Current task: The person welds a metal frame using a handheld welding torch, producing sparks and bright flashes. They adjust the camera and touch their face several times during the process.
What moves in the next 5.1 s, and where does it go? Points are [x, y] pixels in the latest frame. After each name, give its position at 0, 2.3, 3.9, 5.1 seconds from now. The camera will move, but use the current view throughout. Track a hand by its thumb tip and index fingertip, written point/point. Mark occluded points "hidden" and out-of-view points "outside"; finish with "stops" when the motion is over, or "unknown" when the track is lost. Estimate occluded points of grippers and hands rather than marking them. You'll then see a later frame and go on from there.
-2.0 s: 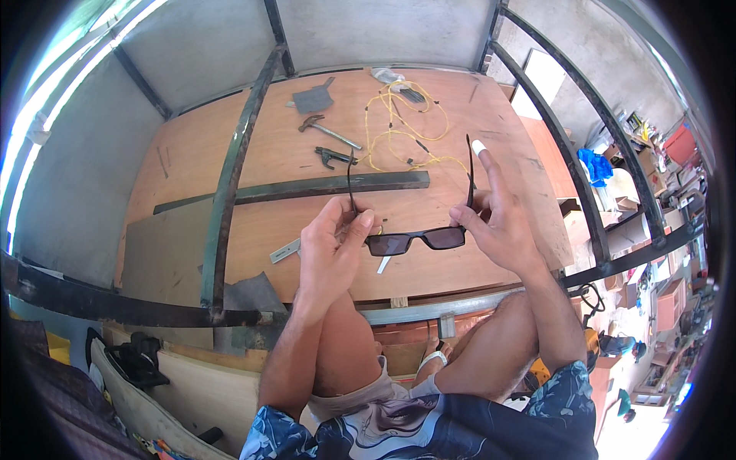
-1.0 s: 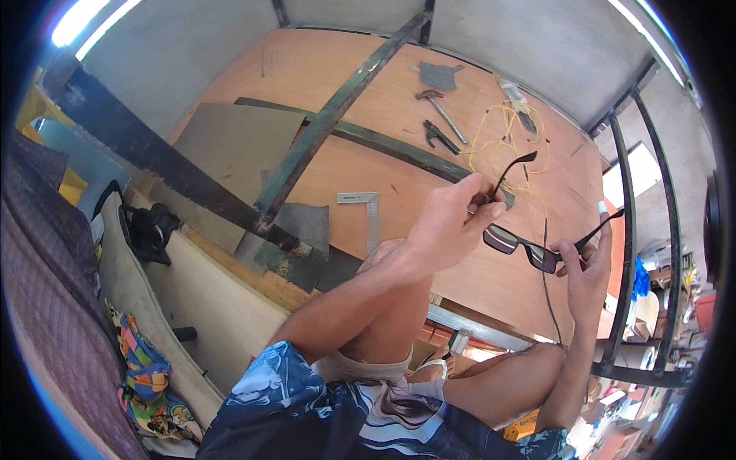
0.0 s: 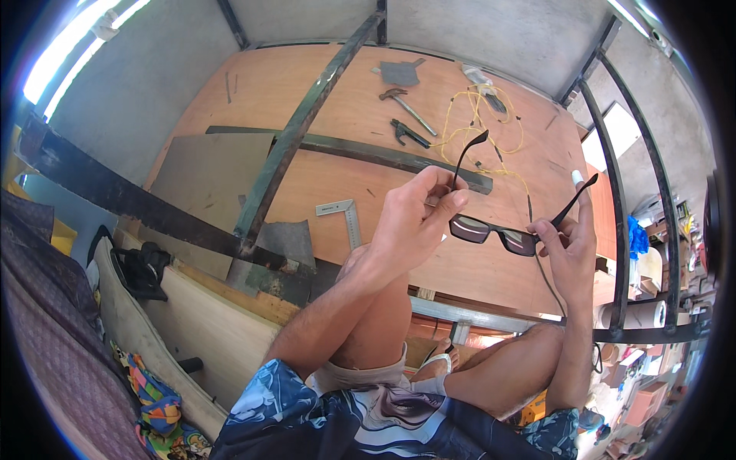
left hand: [458, 194]/[455, 192] outside [389, 439]/[423, 390] [344, 205]/[362, 213]
right hand: [541, 221]/[576, 181] [620, 454]/[627, 454] [637, 389]/[664, 322] [576, 228]/[557, 225]

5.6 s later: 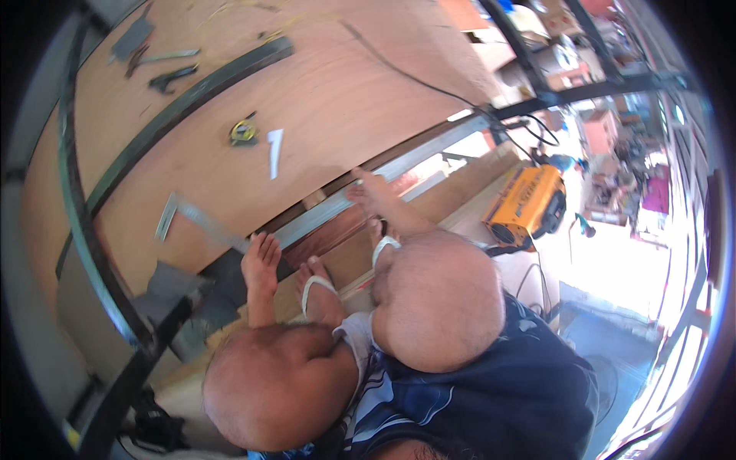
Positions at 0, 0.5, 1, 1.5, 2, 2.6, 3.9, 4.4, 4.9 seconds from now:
steel try square: [197, 216] [175, 243] [183, 223] [188, 210] stops
left hand: [253, 235]/[263, 233] [262, 247]/[251, 251] [262, 228]/[254, 236] [233, 233]/[234, 240] [224, 253]/[231, 257] [222, 255]/[230, 259] [225, 242]/[233, 256] [326, 195]/[324, 175] [533, 421]/[577, 297]
right hand: [355, 168]/[356, 177] [354, 152]/[351, 164] [353, 150]/[344, 163] [344, 144]/[336, 157] [334, 153]/[320, 156] [329, 160]/[324, 160] [320, 166]/[313, 169] [338, 222]/[339, 214] [341, 224]/[347, 206]

